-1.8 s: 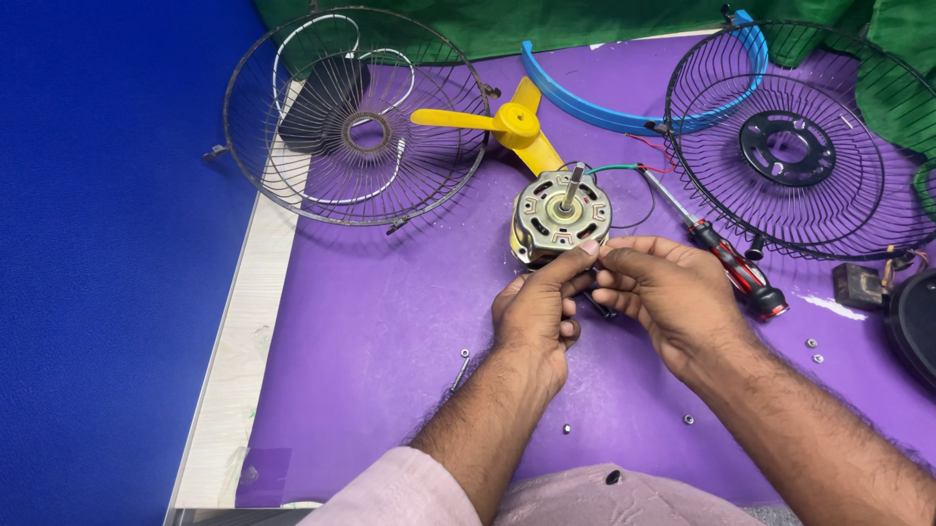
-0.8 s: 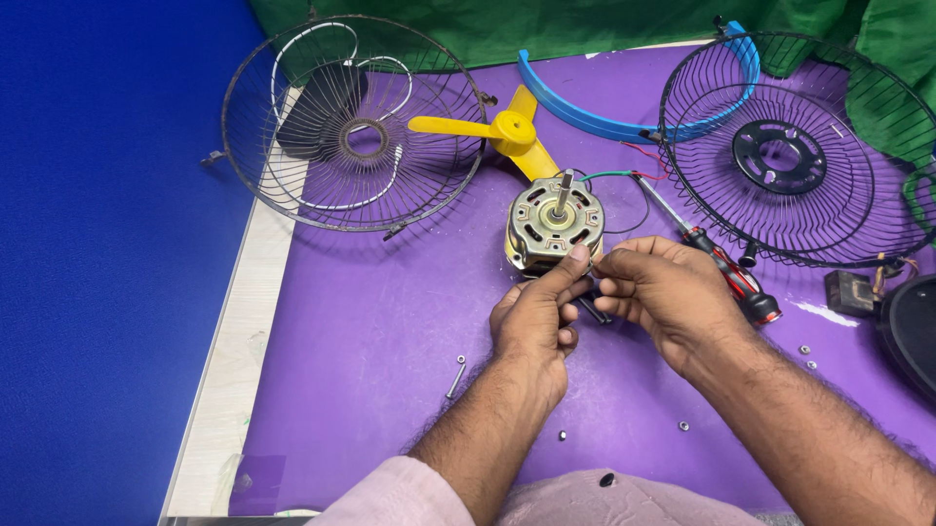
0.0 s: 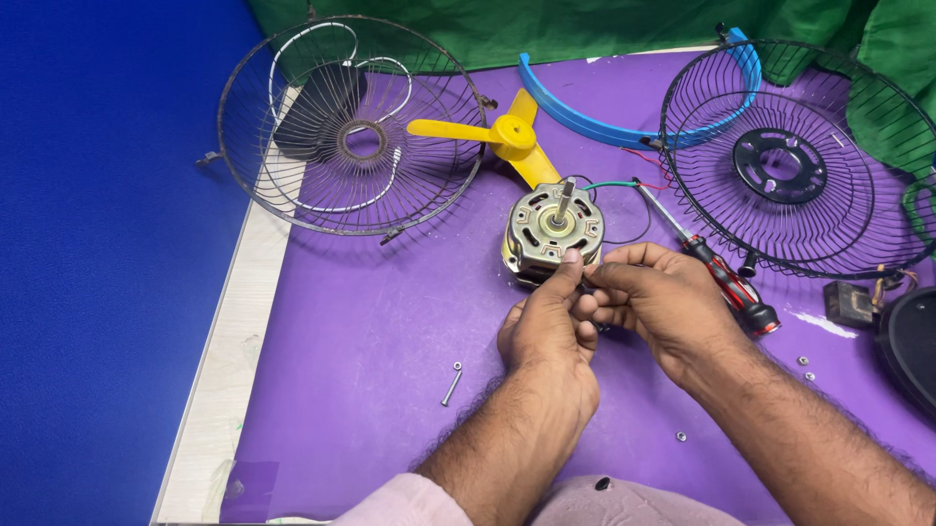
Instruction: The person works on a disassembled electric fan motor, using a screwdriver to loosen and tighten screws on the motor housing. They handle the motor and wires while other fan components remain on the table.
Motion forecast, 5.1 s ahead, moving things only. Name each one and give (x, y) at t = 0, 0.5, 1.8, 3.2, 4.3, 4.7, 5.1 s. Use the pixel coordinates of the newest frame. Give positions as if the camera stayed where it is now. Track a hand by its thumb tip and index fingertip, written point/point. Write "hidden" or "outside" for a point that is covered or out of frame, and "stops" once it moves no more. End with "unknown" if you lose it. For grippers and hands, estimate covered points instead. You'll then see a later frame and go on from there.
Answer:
right hand: (599, 268)/(603, 268) (599, 270)/(594, 264) (585, 277)/(589, 275) (588, 289)/(603, 269) (592, 276)/(598, 259) (590, 273)/(608, 248) (591, 271)/(600, 245)

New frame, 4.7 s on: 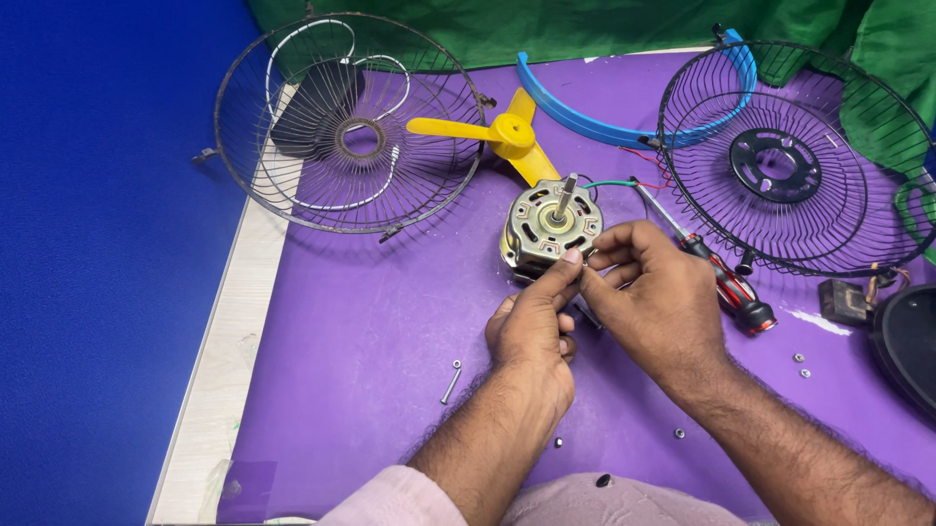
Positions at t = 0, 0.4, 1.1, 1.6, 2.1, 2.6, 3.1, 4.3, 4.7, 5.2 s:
right hand: (586, 271)/(605, 247) (587, 270)/(597, 244) (590, 275)/(605, 246) (595, 278)/(612, 254) (594, 283)/(605, 257) (586, 278)/(594, 266) (588, 295)/(598, 248) (609, 278)/(604, 283) (638, 266)/(599, 274) (642, 253)/(611, 308)

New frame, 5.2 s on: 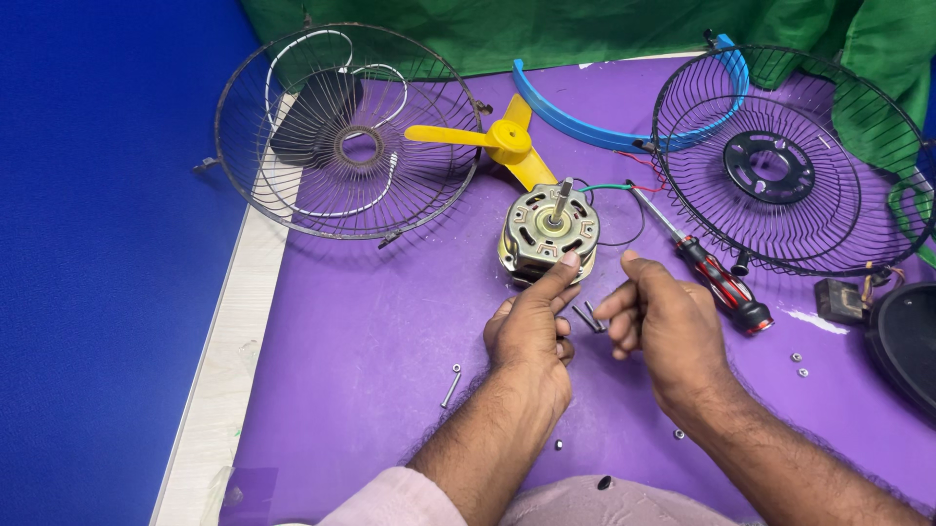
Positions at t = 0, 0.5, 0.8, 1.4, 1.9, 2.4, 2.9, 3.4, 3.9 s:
right hand: (635, 257)/(605, 312) (633, 263)/(595, 313) (636, 265)/(592, 293) (642, 263)/(603, 284) (632, 247)/(605, 308) (614, 265)/(607, 314) (608, 262)/(619, 332) (617, 258)/(615, 243) (634, 246)/(622, 337)

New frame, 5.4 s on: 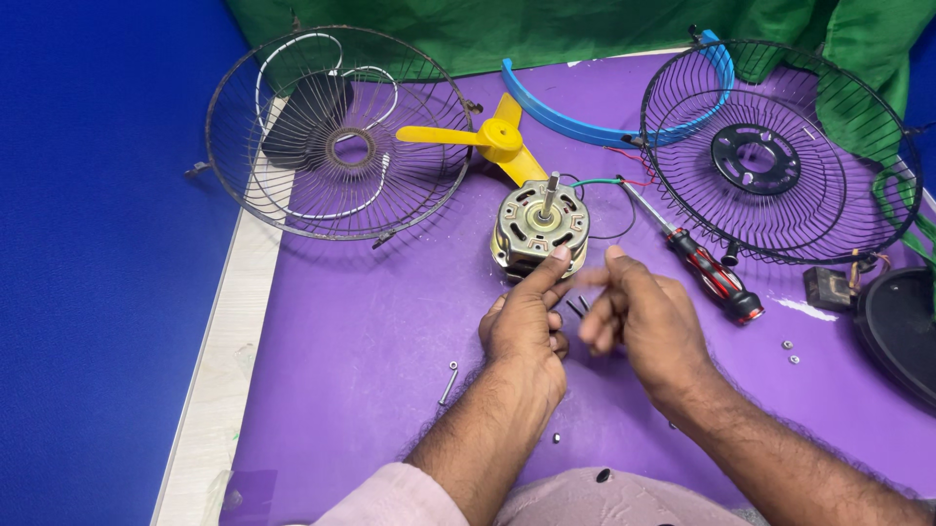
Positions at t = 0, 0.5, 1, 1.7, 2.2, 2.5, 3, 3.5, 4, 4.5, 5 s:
metal fan motor: (540, 229) (541, 228) (539, 228) (539, 228) (540, 227) (539, 228) (534, 231) (539, 229) (537, 232) (500, 228) (510, 236)
red and black screwdriver: (698, 257) (698, 257) (698, 257) (698, 257) (698, 257) (698, 257) (686, 253) (692, 258) (689, 257) (687, 245) (656, 259)
left hand: (564, 253)/(552, 274) (566, 254)/(554, 275) (562, 252)/(551, 275) (563, 253)/(553, 273) (563, 254)/(552, 274) (562, 255)/(550, 276) (547, 246)/(523, 276) (580, 272)/(486, 182) (564, 217)/(505, 201) (460, 182)/(501, 218) (477, 194)/(498, 226)
right hand: (624, 261)/(581, 295) (614, 249)/(593, 321) (627, 249)/(591, 265) (613, 249)/(583, 266) (623, 242)/(585, 299) (622, 246)/(605, 309) (671, 266)/(680, 242) (702, 294)/(708, 268) (698, 300)/(708, 251) (754, 282)/(735, 246) (707, 288)/(689, 247)

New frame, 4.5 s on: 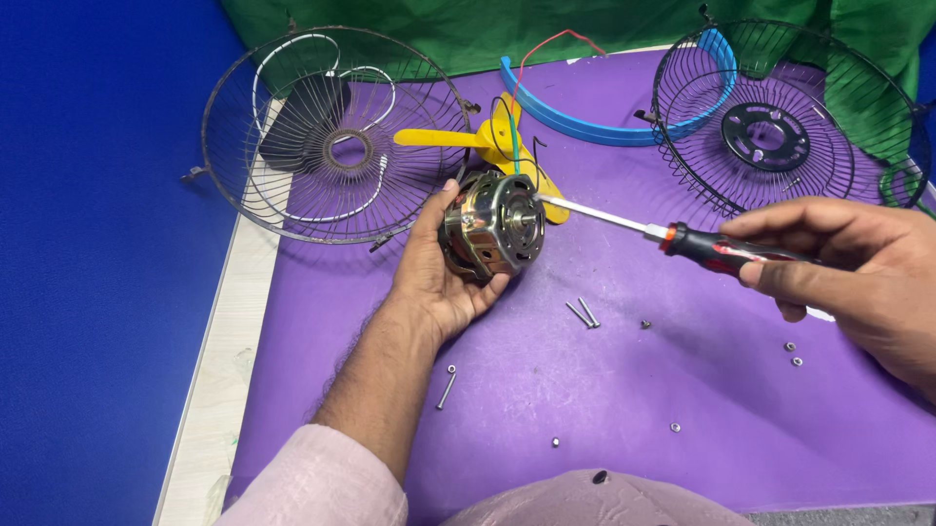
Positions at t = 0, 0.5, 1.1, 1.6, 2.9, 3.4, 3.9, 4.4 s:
metal fan motor: (493, 225) (503, 233) (510, 238) (510, 239) (516, 239) (515, 240) (518, 246) (530, 250)
red and black screwdriver: (680, 240) (647, 253) (650, 256) (652, 256) (651, 268) (650, 272) (671, 273) (633, 266)
left hand: (450, 179)/(494, 215) (467, 191)/(492, 223) (476, 190)/(501, 227) (479, 191)/(502, 229) (493, 193)/(503, 233) (493, 193)/(503, 232) (500, 211)/(508, 244) (517, 220)/(505, 251)
right hand: (750, 276)/(730, 239) (700, 283)/(683, 241) (693, 283)/(674, 235) (698, 287)/(683, 242) (693, 274)/(694, 281) (694, 279)/(692, 280) (689, 294)/(699, 273) (623, 301)/(632, 283)

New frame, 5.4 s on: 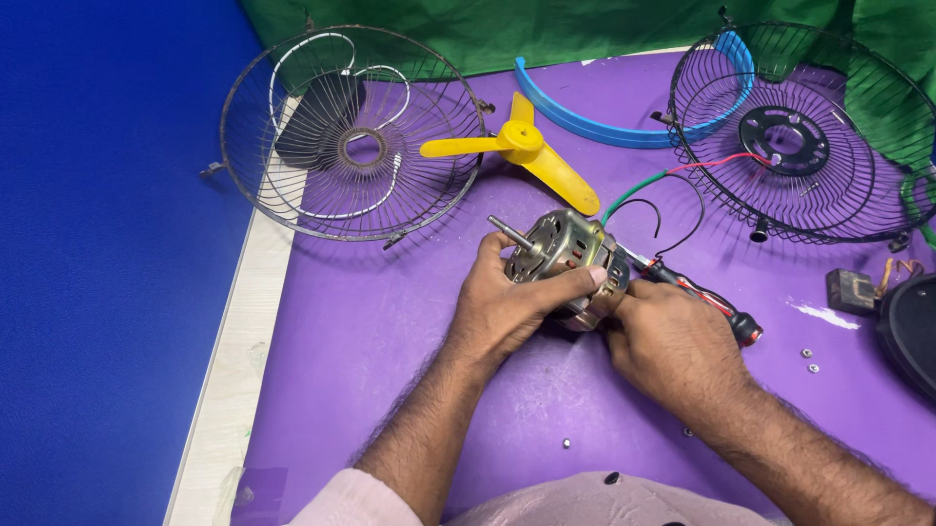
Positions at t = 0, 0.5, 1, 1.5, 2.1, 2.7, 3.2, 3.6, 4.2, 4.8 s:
metal fan motor: (570, 267) (561, 268) (561, 268) (563, 271) (565, 274) (571, 274) (544, 257) (557, 256) (545, 257) (543, 262)
long silver bolt: hidden hidden hidden (607, 247) (603, 251) (569, 280) (537, 306) stops
left hand: (593, 279)/(536, 247) (578, 274)/(526, 252) (576, 274)/(526, 252) (574, 278)/(525, 250) (583, 301)/(527, 250) (611, 325)/(522, 248) (583, 306)/(504, 217) (573, 329)/(525, 195) (453, 369)/(439, 337) (495, 338)/(491, 324)
right hand: (616, 332)/(616, 313) (610, 323)/(624, 307) (615, 317)/(628, 301) (624, 259)/(615, 241) (619, 260)/(617, 247) (635, 271)/(624, 238) (600, 268)/(595, 223) (599, 278)/(596, 245) (601, 281)/(598, 248) (602, 282)/(595, 254)

